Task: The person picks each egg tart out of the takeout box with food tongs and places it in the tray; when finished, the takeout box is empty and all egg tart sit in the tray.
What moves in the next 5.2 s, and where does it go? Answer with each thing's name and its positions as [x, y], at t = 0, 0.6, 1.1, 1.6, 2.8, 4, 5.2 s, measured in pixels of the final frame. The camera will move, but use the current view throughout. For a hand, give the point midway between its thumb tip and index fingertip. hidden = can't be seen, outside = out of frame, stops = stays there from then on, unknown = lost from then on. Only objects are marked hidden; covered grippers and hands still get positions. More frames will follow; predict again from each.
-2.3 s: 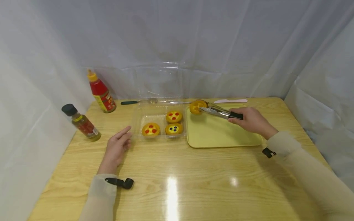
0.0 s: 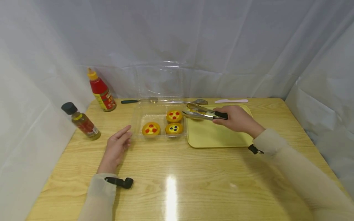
metal food tongs with black handles: [209, 114] [195, 116] [189, 116] [186, 115] [188, 112] [192, 114] [185, 113]
right hand: [207, 116] [193, 117] [187, 118] [186, 121] [187, 117] [189, 117] [186, 117]

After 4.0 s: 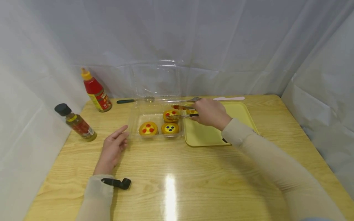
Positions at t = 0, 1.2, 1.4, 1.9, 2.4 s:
metal food tongs with black handles: [189, 113] [183, 112] [183, 112] [184, 110] [190, 105]
egg tart with red berries: [171, 115] [170, 115] [169, 115] [170, 111] [173, 106]
right hand: [186, 116] [183, 116] [183, 117] [183, 112] [187, 108]

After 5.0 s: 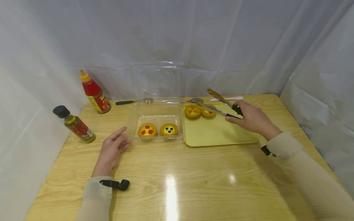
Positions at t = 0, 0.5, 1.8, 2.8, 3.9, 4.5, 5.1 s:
metal food tongs with black handles: [225, 108] [216, 111] [187, 119] [170, 125] [172, 120] [184, 115] [201, 112]
egg tart with red berries: [147, 131] [147, 131] [147, 131] [147, 131] [148, 125] [158, 119] [175, 113]
right hand: [223, 113] [215, 115] [186, 121] [174, 127] [175, 123] [186, 118] [204, 116]

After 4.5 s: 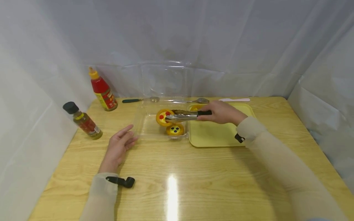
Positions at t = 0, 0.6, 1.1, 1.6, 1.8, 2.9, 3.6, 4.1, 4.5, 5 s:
metal food tongs with black handles: [190, 115] [208, 113] [229, 112] [248, 111] [255, 111] [254, 115] [255, 109] [238, 112] [225, 116] [207, 121]
egg tart with red berries: [165, 118] [182, 113] [201, 109] [220, 106] [228, 106] [231, 111] stops
right hand: [193, 118] [210, 117] [230, 115] [249, 114] [256, 115] [254, 118] [255, 112] [239, 113] [226, 117] [208, 122]

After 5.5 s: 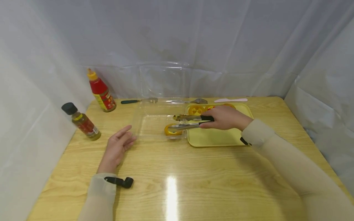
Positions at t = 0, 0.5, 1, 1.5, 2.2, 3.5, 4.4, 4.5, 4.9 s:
metal food tongs with black handles: [194, 122] [188, 126] [185, 125] [189, 121] [201, 115] [245, 106] [265, 110] stops
egg tart with blueberries: [173, 130] [173, 130] [172, 129] [173, 121] [181, 113] [223, 98] [245, 102] stops
right hand: [195, 122] [190, 126] [189, 127] [190, 122] [201, 117] [244, 109] [263, 112] stops

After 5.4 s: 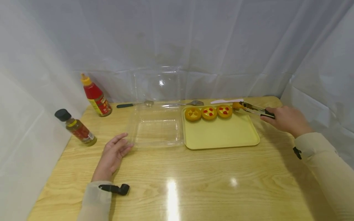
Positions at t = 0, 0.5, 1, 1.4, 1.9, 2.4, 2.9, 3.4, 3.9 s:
metal food tongs with black handles: [258, 110] [259, 114] [261, 115] [261, 115] [262, 114] [269, 112] [274, 115] [274, 122] hidden
right hand: [255, 114] [258, 117] [259, 117] [258, 117] [260, 117] [267, 118] [271, 125] [270, 130] unknown

